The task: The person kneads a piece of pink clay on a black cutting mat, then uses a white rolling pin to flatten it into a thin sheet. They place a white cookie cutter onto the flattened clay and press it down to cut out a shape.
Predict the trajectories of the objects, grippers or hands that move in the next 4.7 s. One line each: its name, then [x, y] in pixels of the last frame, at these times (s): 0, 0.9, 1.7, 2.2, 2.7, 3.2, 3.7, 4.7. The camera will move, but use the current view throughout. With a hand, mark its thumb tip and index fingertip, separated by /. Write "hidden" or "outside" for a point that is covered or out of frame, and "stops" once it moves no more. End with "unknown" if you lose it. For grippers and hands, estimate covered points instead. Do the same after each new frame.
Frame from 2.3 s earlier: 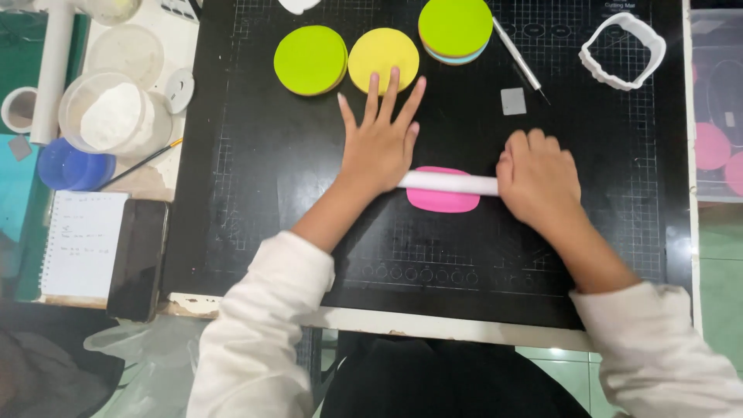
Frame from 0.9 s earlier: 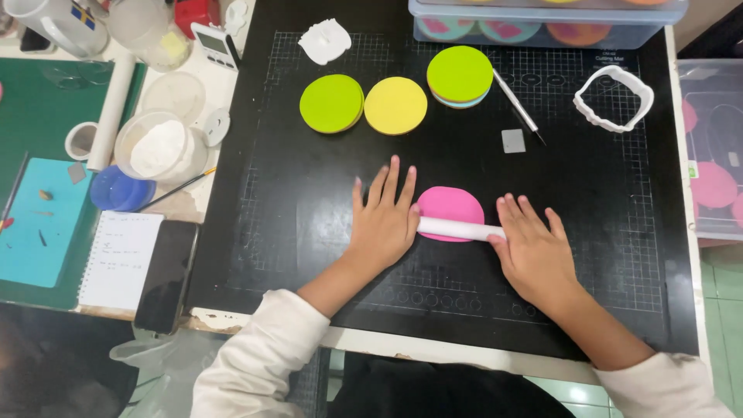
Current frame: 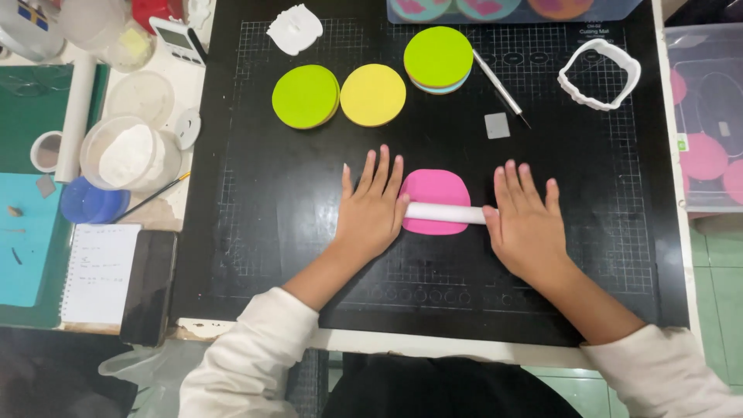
white rolling pin: [448, 214] [446, 220] [439, 219] [456, 178] [448, 195] [443, 178] [439, 211] [429, 170]
left hand: [408, 193]/[400, 157] [389, 225]/[384, 189] [393, 219]/[397, 189] [417, 149]/[411, 109] [399, 197]/[405, 160] [402, 156]/[403, 130] [399, 183]/[394, 146] [373, 177]/[382, 154]
right hand: [485, 208]/[496, 171] [471, 227]/[472, 195] [465, 221]/[468, 193] [493, 140]/[512, 104] [485, 195]/[488, 164] [486, 168]/[489, 133] [481, 202]/[490, 167] [483, 179]/[478, 158]

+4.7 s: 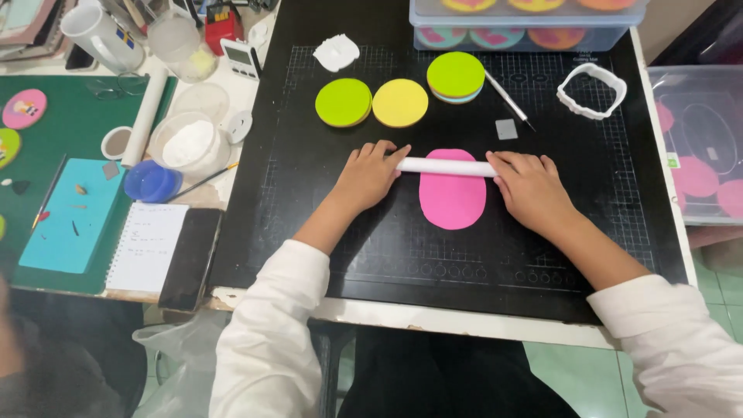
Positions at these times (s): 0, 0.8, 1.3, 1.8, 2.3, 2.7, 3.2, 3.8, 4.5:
white rolling pin: [448, 167] [453, 208] [449, 230] [469, 164] [466, 204] [466, 236] [446, 163] [440, 197] [435, 255]
left hand: [400, 171]/[407, 152] [410, 186]/[398, 167] [399, 224]/[404, 194] [425, 153]/[430, 135] [427, 195]/[411, 174] [409, 238]/[412, 214] [393, 159]/[405, 141] [415, 156]/[415, 129] [394, 231]/[400, 209]
right hand: [496, 176]/[491, 159] [487, 217]/[495, 188] [500, 234]/[497, 218] [511, 144]/[511, 128] [496, 200]/[507, 172] [518, 241]/[509, 217] [493, 174]/[494, 158] [466, 185]/[479, 160] [488, 263]/[461, 245]

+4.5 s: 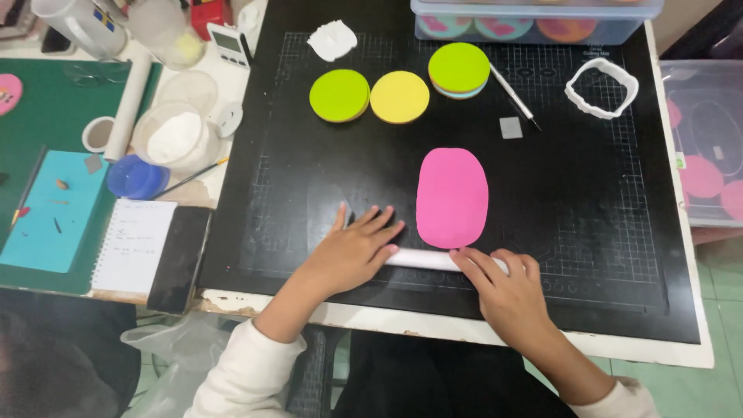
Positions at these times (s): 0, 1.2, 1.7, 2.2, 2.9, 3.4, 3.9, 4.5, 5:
white rolling pin: [437, 260] [471, 224] [463, 158] [471, 199] [473, 193] [455, 184] [462, 158] [464, 170] [460, 198]
left hand: [395, 235]/[401, 211] [429, 218]/[413, 177] [430, 94]/[424, 65] [431, 212]/[422, 173] [417, 195]/[424, 162] [429, 179]/[409, 143] [422, 122]/[418, 85] [406, 180]/[420, 173] [430, 158]/[423, 122]
right hand: [492, 269]/[464, 250] [496, 237]/[494, 205] [514, 103]/[531, 80] [492, 211]/[502, 175] [496, 196]/[492, 169] [473, 180]/[487, 143] [475, 123]/[488, 90] [508, 184]/[498, 171] [487, 180]/[496, 151]

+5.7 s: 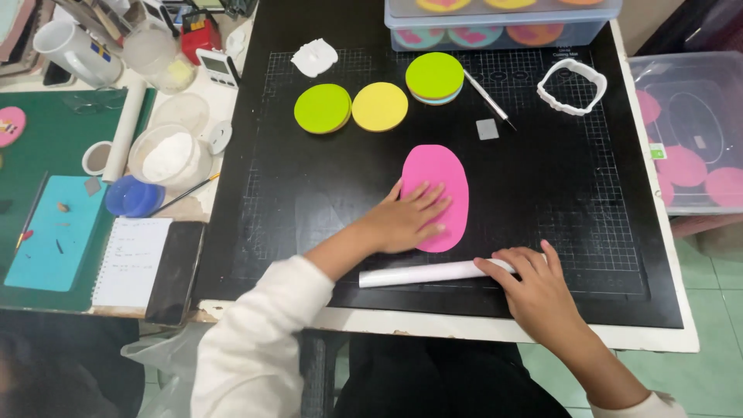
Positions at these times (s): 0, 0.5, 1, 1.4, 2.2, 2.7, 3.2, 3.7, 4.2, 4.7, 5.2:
white rolling pin: [437, 273] [470, 199] [445, 169] [435, 202] [435, 246] [445, 198] [440, 159] [446, 164] [444, 175] [446, 180] [449, 220]
left hand: [443, 225]/[445, 197] [453, 289]/[456, 239] [423, 113]/[428, 86] [406, 174]/[404, 148] [356, 244]/[386, 228] [419, 191]/[400, 154] [397, 106]/[400, 77] [423, 146]/[411, 112] [411, 175]/[406, 141] [392, 192]/[400, 172] [412, 213]/[400, 186]
right hand: [508, 277]/[480, 258] [526, 227]/[518, 206] [475, 149]/[475, 129] [454, 196]/[467, 167] [499, 263]/[468, 246] [468, 188]/[486, 155] [485, 104]/[478, 97] [468, 140]/[493, 108] [470, 173]/[472, 142] [494, 183]/[486, 165] [478, 221]/[475, 191]

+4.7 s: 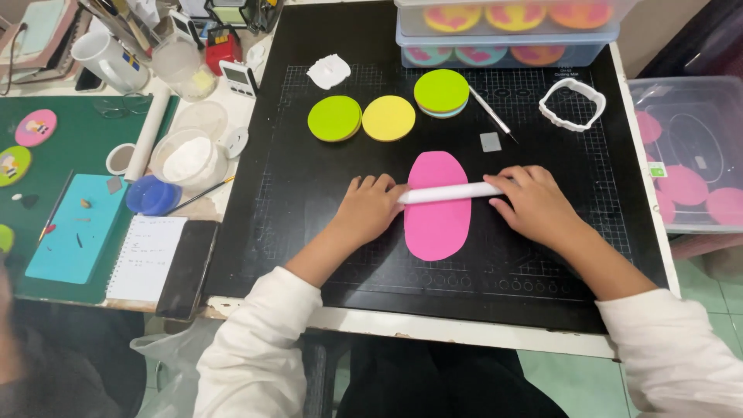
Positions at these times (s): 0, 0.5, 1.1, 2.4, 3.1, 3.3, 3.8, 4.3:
white rolling pin: [448, 193] [450, 231] [467, 277] [516, 189] stops
white cookie cutter frame: [571, 104] [571, 104] [571, 104] [569, 117] [438, 226] stops
left hand: [396, 202]/[404, 184] [414, 222]/[404, 197] [425, 238]/[434, 209] [425, 279]/[421, 254] [410, 266]/[406, 244] stops
right hand: [495, 196]/[487, 179] [478, 233]/[476, 204] [539, 281]/[510, 272] [571, 144]/[578, 137] [457, 252]/[459, 245] stops

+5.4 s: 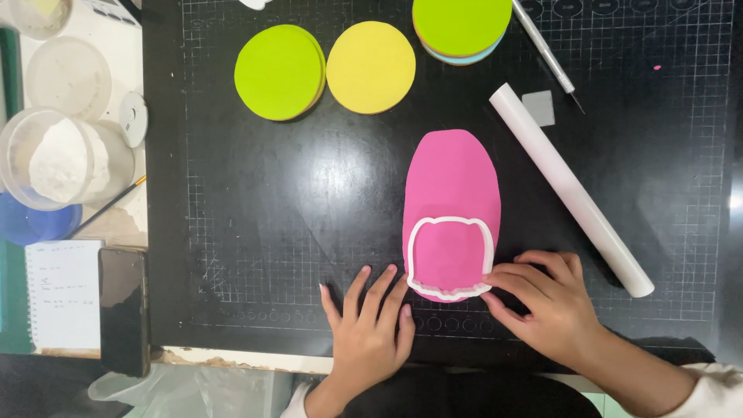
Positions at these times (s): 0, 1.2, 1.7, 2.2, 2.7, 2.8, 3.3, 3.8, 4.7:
white embossing stamp plate: [254, 2] [254, 2] [254, 2] [254, 2] [254, 2] [254, 2] [254, 2] outside [455, 258]
left hand: [405, 307]/[405, 282] [406, 307]/[401, 276] [409, 278]/[419, 225] [411, 274]/[418, 219] [411, 285]/[418, 225] [414, 291]/[421, 229] [424, 305]/[427, 229] [426, 295]/[427, 216] [435, 315]/[433, 228]
right hand: [486, 287]/[487, 278] [442, 295]/[452, 213] [471, 283]/[458, 217] [478, 275]/[456, 214] [468, 295]/[456, 218] [466, 296]/[456, 220] [395, 115]/[391, 95] outside [471, 280]/[463, 270]

